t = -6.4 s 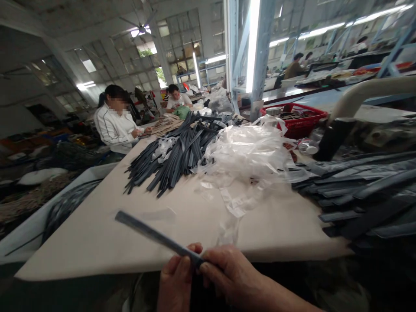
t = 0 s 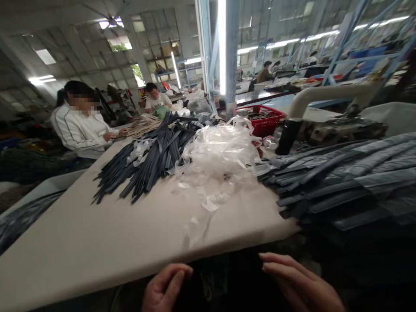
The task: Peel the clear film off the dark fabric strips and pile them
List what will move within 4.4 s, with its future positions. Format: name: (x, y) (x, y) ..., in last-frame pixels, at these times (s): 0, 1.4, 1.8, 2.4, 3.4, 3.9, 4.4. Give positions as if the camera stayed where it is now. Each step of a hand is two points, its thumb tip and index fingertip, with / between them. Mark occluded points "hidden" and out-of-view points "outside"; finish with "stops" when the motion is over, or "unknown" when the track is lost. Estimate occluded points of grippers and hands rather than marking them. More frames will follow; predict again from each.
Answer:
clear film strip: (194, 232) (196, 234) (180, 239) (182, 211) (123, 255) hidden hidden
left hand: (186, 268)/(189, 269) (178, 260)/(180, 260) (145, 254)/(157, 254) (182, 251)/(188, 238) unknown
right hand: (283, 283)/(269, 270) (198, 199)/(193, 202) (194, 175)/(185, 184) (186, 129)/(181, 137) (42, 188)/(41, 206) (146, 184)/(144, 180) (144, 182)/(146, 181)

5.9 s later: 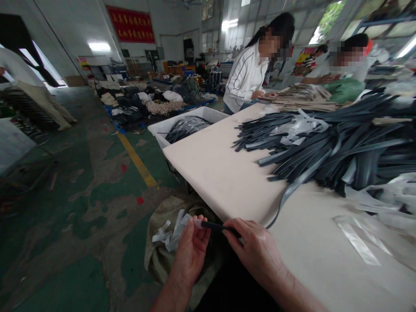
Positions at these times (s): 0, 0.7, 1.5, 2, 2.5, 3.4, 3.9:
clear film strip: (194, 224) (184, 214) (189, 208) (199, 219) (224, 251) (248, 296) outside
dark fabric strip: (276, 217) (278, 214) (249, 227) (240, 239) (253, 283) (261, 309) outside
left hand: (193, 220)/(194, 218) (201, 217)/(205, 215) (209, 215)/(214, 213) (202, 218)/(205, 216) (245, 271)/(250, 269) (199, 234)/(208, 233) (240, 256)/(244, 249)
right hand: (228, 230)/(225, 231) (232, 226)/(223, 216) (236, 224)/(224, 211) (253, 247)/(239, 236) (272, 300)/(262, 298) unknown

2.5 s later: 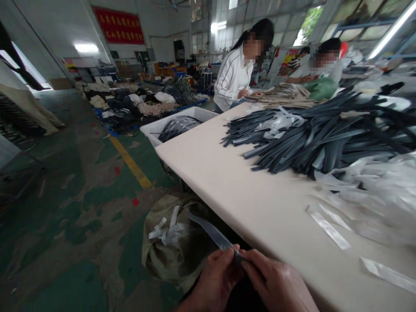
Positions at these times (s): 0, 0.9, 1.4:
clear film strip: (211, 231) (235, 271) (224, 275)
dark fabric strip: (235, 254) (246, 280) (225, 296)
left hand: (228, 245)/(233, 244) (191, 222)/(199, 220) (223, 231)/(227, 226)

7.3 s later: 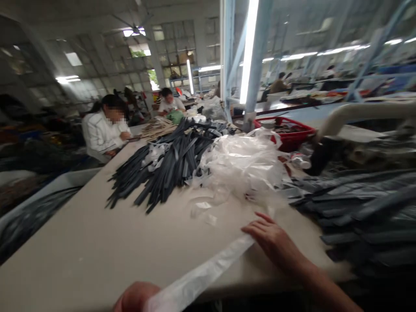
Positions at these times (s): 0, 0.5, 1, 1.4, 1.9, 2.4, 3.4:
clear film strip: (203, 276) outside outside outside outside outside outside
dark fabric strip: hidden hidden hidden (160, 196) (143, 217) (132, 225) (130, 252)
right hand: (250, 234)/(241, 234) (231, 192)/(226, 190) (167, 192)/(164, 193) (162, 195)/(162, 194) (129, 253)/(121, 255) (115, 264)/(118, 265) outside

